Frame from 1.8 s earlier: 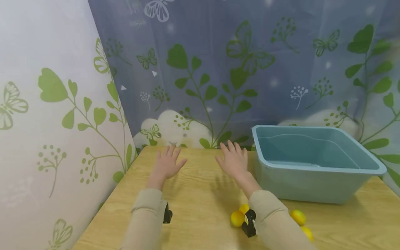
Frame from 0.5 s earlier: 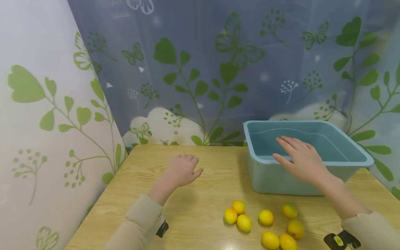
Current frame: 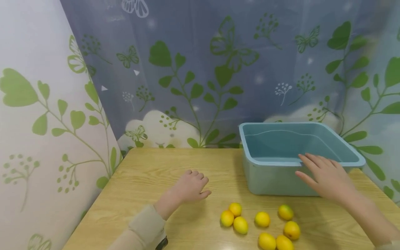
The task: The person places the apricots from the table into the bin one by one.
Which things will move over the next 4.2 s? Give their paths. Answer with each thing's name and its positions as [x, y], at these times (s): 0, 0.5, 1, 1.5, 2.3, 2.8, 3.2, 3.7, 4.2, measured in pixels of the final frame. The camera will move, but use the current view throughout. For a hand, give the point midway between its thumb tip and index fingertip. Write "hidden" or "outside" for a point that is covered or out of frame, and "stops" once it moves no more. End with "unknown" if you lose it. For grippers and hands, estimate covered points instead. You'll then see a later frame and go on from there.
yellow-orange apricot: [227, 219] [227, 219] [227, 219] [227, 219] [228, 219] [227, 220] [226, 211] [227, 183] [235, 159]
left hand: [207, 185] [213, 194] [222, 207] [223, 217] [226, 216] [226, 215] [225, 207] [226, 181] [233, 157]

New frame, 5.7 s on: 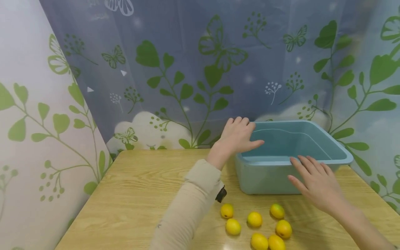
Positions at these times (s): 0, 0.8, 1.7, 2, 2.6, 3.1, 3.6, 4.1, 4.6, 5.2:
yellow-orange apricot: [227, 210] [227, 210] [227, 210] [227, 210] [227, 210] [227, 211] [228, 212] [227, 212] [226, 197] [228, 181]
left hand: [254, 137] [230, 153] [221, 185] [221, 194] [224, 204] [225, 206] [225, 208] [225, 208] [224, 195] [225, 179]

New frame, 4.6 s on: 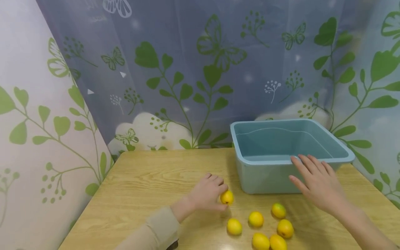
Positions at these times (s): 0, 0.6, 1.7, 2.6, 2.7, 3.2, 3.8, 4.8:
yellow-orange apricot: [227, 197] [228, 181] [243, 153] [256, 142] [257, 141] hidden hidden hidden
left hand: [224, 195] [225, 179] [238, 153] [250, 145] [251, 144] [255, 141] [241, 156] [235, 199]

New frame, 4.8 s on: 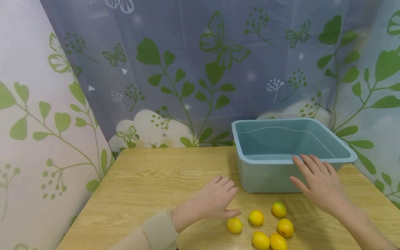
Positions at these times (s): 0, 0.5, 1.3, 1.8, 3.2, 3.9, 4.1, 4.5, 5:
yellow apricot: [234, 225] [234, 225] [235, 225] [235, 227] [233, 197] [233, 173] [235, 169] [242, 158] [249, 144]
left hand: [236, 198] [235, 211] [233, 221] [232, 222] [230, 195] [230, 172] [232, 168] [237, 158] [245, 146]

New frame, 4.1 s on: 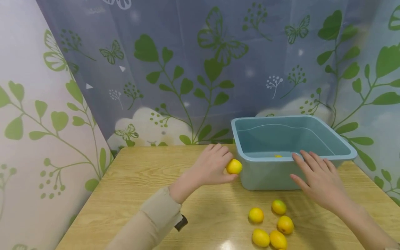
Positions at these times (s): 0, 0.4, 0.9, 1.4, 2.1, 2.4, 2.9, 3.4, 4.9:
yellow apricot: [234, 167] [241, 156] [248, 142] [256, 134] hidden hidden hidden hidden hidden
left hand: [231, 166] [236, 156] [244, 144] [252, 136] [253, 132] [245, 138] [240, 161] [249, 188] [252, 208]

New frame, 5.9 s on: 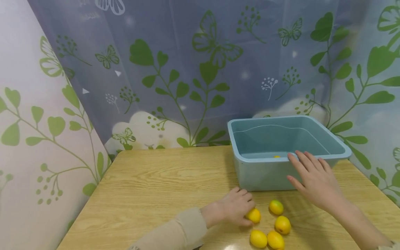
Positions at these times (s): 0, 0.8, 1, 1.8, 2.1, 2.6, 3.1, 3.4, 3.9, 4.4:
yellow-orange apricot: [253, 216] [252, 206] [250, 202] [239, 178] [239, 162] [242, 145] [254, 143] [258, 142] hidden hidden
left hand: [249, 211] [247, 204] [246, 199] [235, 174] [235, 161] [238, 145] [249, 145] [252, 144] [257, 140] [251, 141]

